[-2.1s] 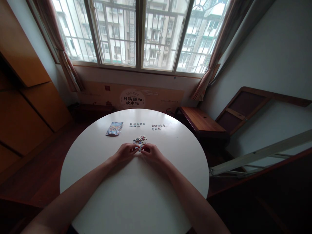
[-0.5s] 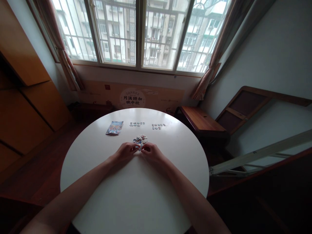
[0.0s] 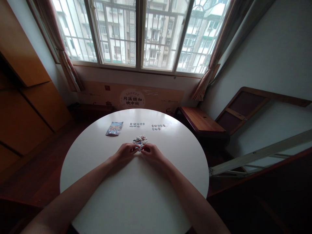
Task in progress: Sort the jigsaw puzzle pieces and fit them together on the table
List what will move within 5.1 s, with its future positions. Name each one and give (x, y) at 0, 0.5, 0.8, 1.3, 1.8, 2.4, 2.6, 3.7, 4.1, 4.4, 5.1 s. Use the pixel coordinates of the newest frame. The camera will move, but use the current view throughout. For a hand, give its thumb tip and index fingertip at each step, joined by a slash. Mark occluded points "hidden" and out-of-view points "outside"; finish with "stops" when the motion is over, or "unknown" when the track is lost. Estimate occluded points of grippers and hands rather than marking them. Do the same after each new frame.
small jigsaw puzzle piece: (138, 148) (138, 147) (136, 145) (127, 141) (128, 141) (129, 138) (129, 135) (141, 128) stops
left hand: (138, 150)/(140, 148) (138, 150)/(140, 148) (137, 147)/(138, 146) (127, 140)/(127, 140) (129, 141)/(128, 141) (130, 141)/(130, 140) (128, 139)/(130, 137) (138, 133)/(143, 129) (138, 134)/(143, 129) (140, 135)/(143, 129) (140, 130)/(143, 126)

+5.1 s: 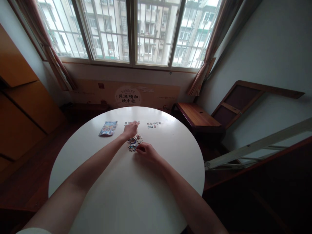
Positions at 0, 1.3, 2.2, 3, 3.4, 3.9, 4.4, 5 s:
left hand: (136, 128)/(140, 124) (134, 147)/(132, 148) (134, 146)/(133, 147) (134, 148)/(135, 146) stops
right hand: (137, 150)/(136, 151) (138, 146)/(140, 145) (138, 145)/(140, 143) (139, 147)/(136, 145) (139, 147)/(136, 143) (140, 148)/(138, 147) stops

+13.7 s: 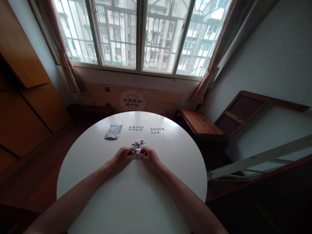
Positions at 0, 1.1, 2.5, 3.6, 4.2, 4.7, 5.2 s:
small jigsaw puzzle piece: (137, 151) (137, 151) (137, 150) (135, 147) (128, 142) stops
left hand: (136, 154)/(136, 154) (136, 154)/(136, 155) (136, 152)/(135, 154) (135, 149)/(134, 149) (128, 145)/(128, 143) (130, 147)/(129, 142) (130, 147)/(129, 143)

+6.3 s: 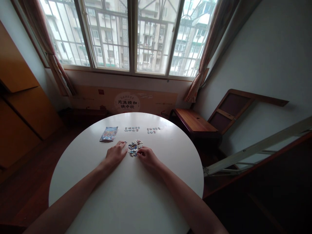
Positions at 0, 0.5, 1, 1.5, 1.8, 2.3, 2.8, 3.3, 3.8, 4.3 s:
small jigsaw puzzle piece: (125, 142) (125, 143) (121, 142) (124, 138) (126, 133) stops
left hand: (127, 149)/(126, 144) (127, 149)/(126, 145) (123, 147)/(122, 143) (127, 144)/(125, 139) (129, 140)/(127, 136) (128, 139)/(127, 135) (128, 140)/(127, 138) (135, 154)/(138, 152) stops

